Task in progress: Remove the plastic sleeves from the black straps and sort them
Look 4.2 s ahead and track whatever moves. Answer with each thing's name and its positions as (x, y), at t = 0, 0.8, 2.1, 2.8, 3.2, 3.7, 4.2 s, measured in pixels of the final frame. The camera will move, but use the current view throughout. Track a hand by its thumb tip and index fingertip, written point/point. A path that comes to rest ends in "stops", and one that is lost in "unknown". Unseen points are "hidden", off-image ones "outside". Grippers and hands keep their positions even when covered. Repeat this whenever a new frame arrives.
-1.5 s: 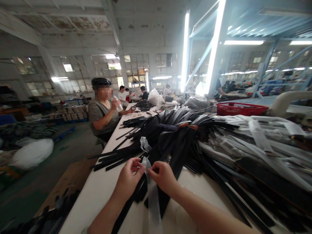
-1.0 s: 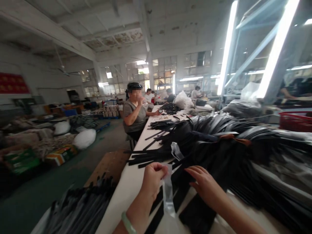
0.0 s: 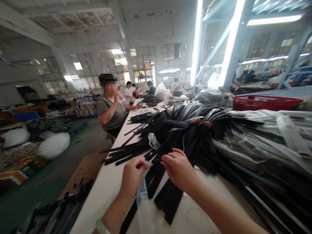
clear plastic sleeve: (143, 198) (147, 202) (104, 163) (96, 187) (90, 204) (108, 200) (102, 206)
black strap: (158, 162) (162, 174) (155, 163) (127, 178) (114, 194) (118, 196) (113, 201)
left hand: (149, 165)/(148, 167) (158, 180)/(155, 187) (144, 159)/(146, 164) (151, 172)/(154, 177) (142, 177)/(146, 183) (150, 177)/(152, 183) (153, 183)/(149, 183)
right hand: (164, 162)/(163, 165) (165, 168)/(169, 170) (163, 166)/(165, 167) (159, 176)/(161, 178) (155, 182)/(158, 184) (155, 183)/(159, 185) (157, 189)/(160, 191)

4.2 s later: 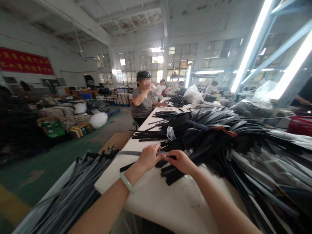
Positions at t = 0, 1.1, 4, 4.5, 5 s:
left hand: (163, 155)/(160, 155) (123, 147)/(122, 141) unknown
right hand: (165, 158)/(167, 162) (174, 158)/(174, 159) unknown

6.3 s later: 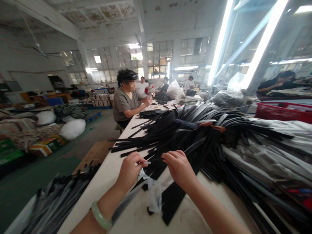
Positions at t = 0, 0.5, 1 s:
clear plastic sleeve: (153, 192) (157, 193) (154, 184)
black strap: (158, 161) (157, 166) (156, 170)
left hand: (145, 163)/(146, 165) (149, 167)/(151, 167) (150, 166)/(150, 170)
right hand: (165, 159)/(161, 160) (164, 162)/(160, 166) (160, 166)/(164, 168)

